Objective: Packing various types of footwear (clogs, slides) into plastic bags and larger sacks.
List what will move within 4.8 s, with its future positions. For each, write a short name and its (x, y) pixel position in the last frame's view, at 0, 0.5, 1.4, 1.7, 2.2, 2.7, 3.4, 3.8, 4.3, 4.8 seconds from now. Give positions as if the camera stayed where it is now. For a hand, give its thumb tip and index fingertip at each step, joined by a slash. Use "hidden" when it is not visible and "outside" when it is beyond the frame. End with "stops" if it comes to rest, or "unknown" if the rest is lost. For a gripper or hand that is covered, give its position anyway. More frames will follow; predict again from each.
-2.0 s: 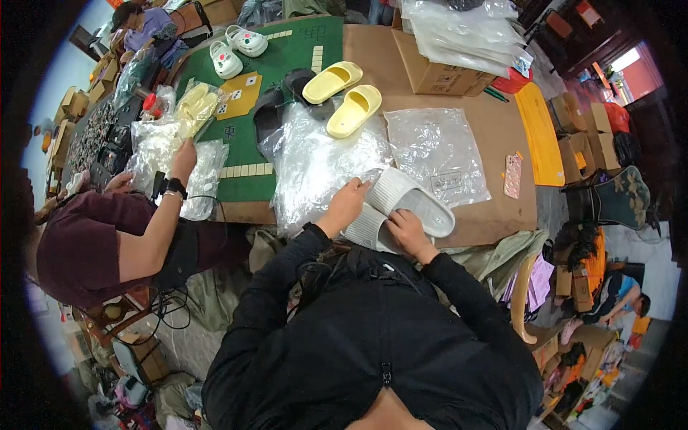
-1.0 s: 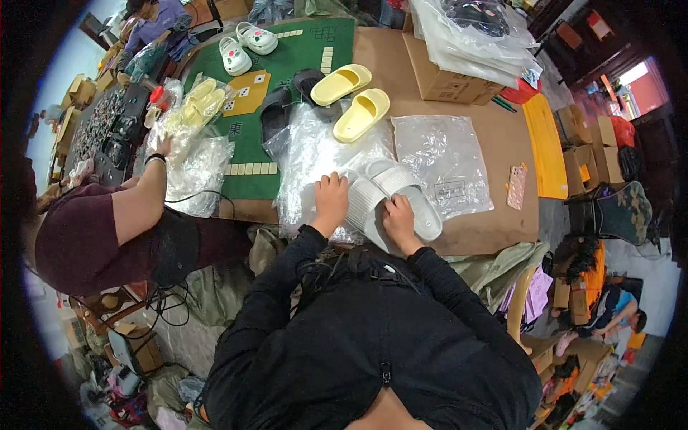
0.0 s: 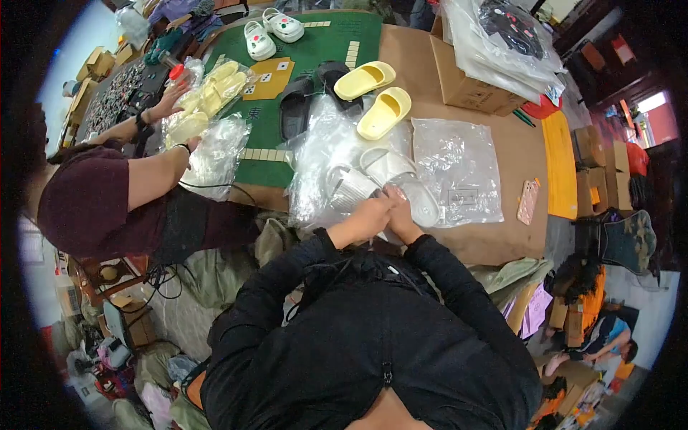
pair of light grey slides: (378, 188) (353, 202) (300, 220) (308, 275) (313, 270) (302, 263) (294, 260) hidden hidden hidden
clear plastic bag: (363, 183) (340, 198) (296, 214) (302, 260) (303, 259) (298, 249) (294, 257) hidden hidden hidden
olive green woven sack: (274, 236) (274, 236) (306, 265) (271, 238) (271, 264) (262, 279) (270, 278) (278, 263) (230, 278) (230, 278)
left hand: (391, 211)/(395, 204) (361, 187)/(367, 182) (285, 242)/(264, 239) (253, 255)/(247, 258) (266, 299)/(266, 304) (232, 319)/(235, 310) (238, 316)/(238, 308) (247, 305)/(248, 300) (299, 151)/(302, 139) (355, 152)/(367, 143)
right hand: (379, 207)/(378, 196) (362, 201)/(357, 188) (348, 166)/(340, 167) (323, 198)/(322, 208) (292, 224)/(294, 234) (291, 211)/(292, 217) (336, 280)/(324, 269) (351, 257)/(349, 253) (284, 257)/(272, 231) (313, 211)/(310, 201)

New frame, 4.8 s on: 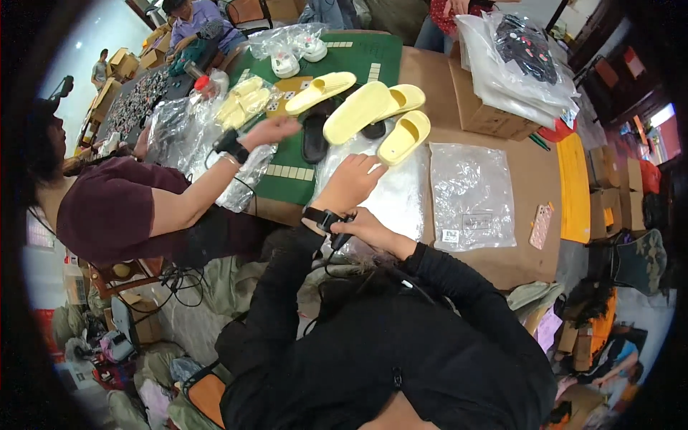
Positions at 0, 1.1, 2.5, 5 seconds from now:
pair of yellow slides: (342, 103) (342, 103) (336, 110) (353, 164)
left hand: (373, 176)/(385, 168) (409, 224)/(416, 221) (359, 218)/(348, 199) unknown
right hand: (332, 230)/(329, 221) (364, 146)/(355, 149) (337, 136)/(334, 138) unknown

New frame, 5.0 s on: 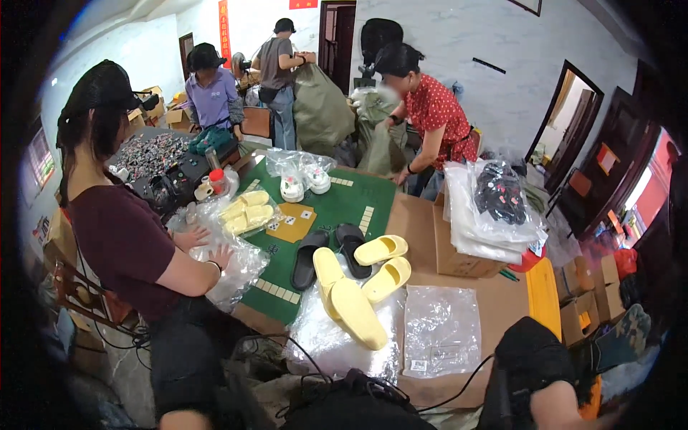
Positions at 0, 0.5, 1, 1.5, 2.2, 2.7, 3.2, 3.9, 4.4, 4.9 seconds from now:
pair of yellow slides: (346, 299) (346, 299) (346, 299) (346, 299) (346, 299) (346, 299) (345, 291) (376, 322) stops
crumpled clear plastic bag: (298, 164) (298, 164) (298, 164) (298, 164) (298, 164) (298, 164) (298, 164) (298, 164) (388, 287) (392, 319)

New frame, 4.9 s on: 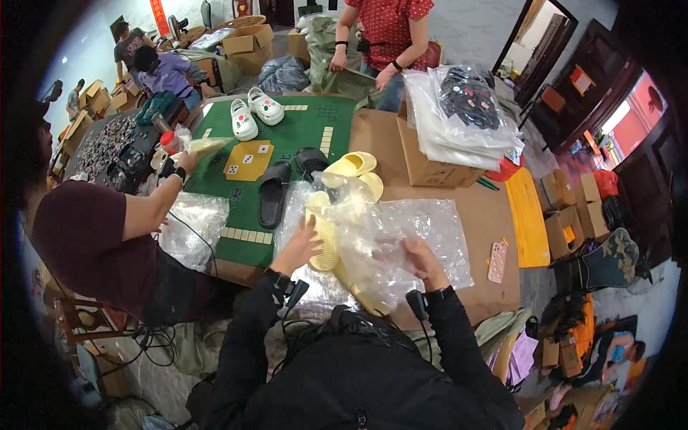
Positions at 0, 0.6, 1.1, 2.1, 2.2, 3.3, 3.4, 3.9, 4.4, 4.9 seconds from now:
pair of yellow slides: (335, 253) (335, 253) (335, 253) (335, 253) (335, 253) (335, 253) (335, 253) (335, 253) (335, 253) (320, 249)
crumpled clear plastic bag: (371, 242) (440, 236) (415, 252) (404, 265) (410, 262) (425, 246) stops
left hand: (320, 228)/(312, 219) (368, 250)/(367, 253) (377, 245)/(391, 257) (407, 244)/(414, 235) (409, 235)/(415, 225) (319, 296)/(319, 287) (318, 299)/(320, 289) (321, 302)/(325, 290) stops
right hand: (405, 242)/(388, 233) (455, 254)/(444, 253) (465, 259)/(443, 251) (424, 265)/(422, 228) (427, 263)/(425, 229) (435, 282)/(423, 274) (433, 282)/(423, 273) (408, 242)/(411, 234) (335, 257)/(348, 247) (325, 250)/(342, 238)

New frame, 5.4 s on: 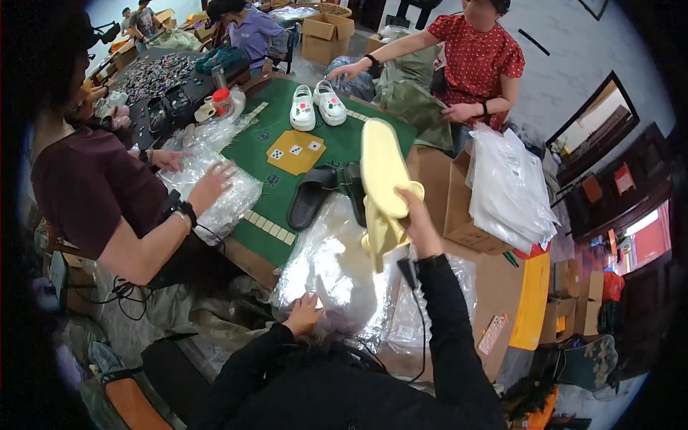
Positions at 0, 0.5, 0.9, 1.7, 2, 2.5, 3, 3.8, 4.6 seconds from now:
pair of yellow slides: (383, 188) (392, 151) (368, 158) stops
pair of yellow slides: (403, 204) (403, 204) (403, 204) (419, 235) (410, 277) (354, 295) (342, 289) (337, 298) (342, 299)
right hand: (399, 189)/(391, 187) (419, 136)/(414, 138) (413, 210)/(432, 215) (429, 249)/(431, 238) (420, 289)/(418, 276) (354, 292)/(363, 281) (330, 308)/(334, 290) (326, 309)/(342, 288) (341, 307)/(341, 298)

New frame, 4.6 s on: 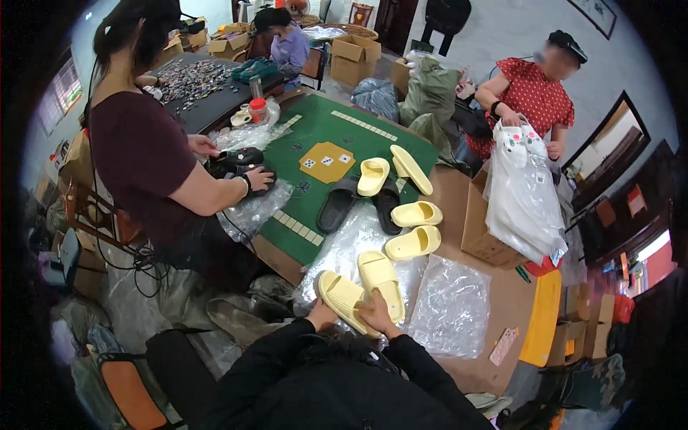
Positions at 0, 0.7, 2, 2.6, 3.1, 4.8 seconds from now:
pair of yellow slides: (363, 296) (380, 310) (400, 339) (411, 323) (411, 293) (350, 255)
clear plastic bag: (349, 258) (345, 299) (370, 317) (381, 313) (379, 298) (334, 276)
left hand: (336, 312)/(343, 300) (340, 314)/(343, 308) (378, 300)/(382, 296) (393, 307)/(401, 299) (387, 286)/(392, 265) (338, 296)/(342, 293)
right hand: (359, 310)/(359, 301) (392, 308)/(384, 306) (411, 341)/(406, 336) (416, 327)/(418, 323) (417, 309)/(418, 295) (364, 266)/(372, 241)

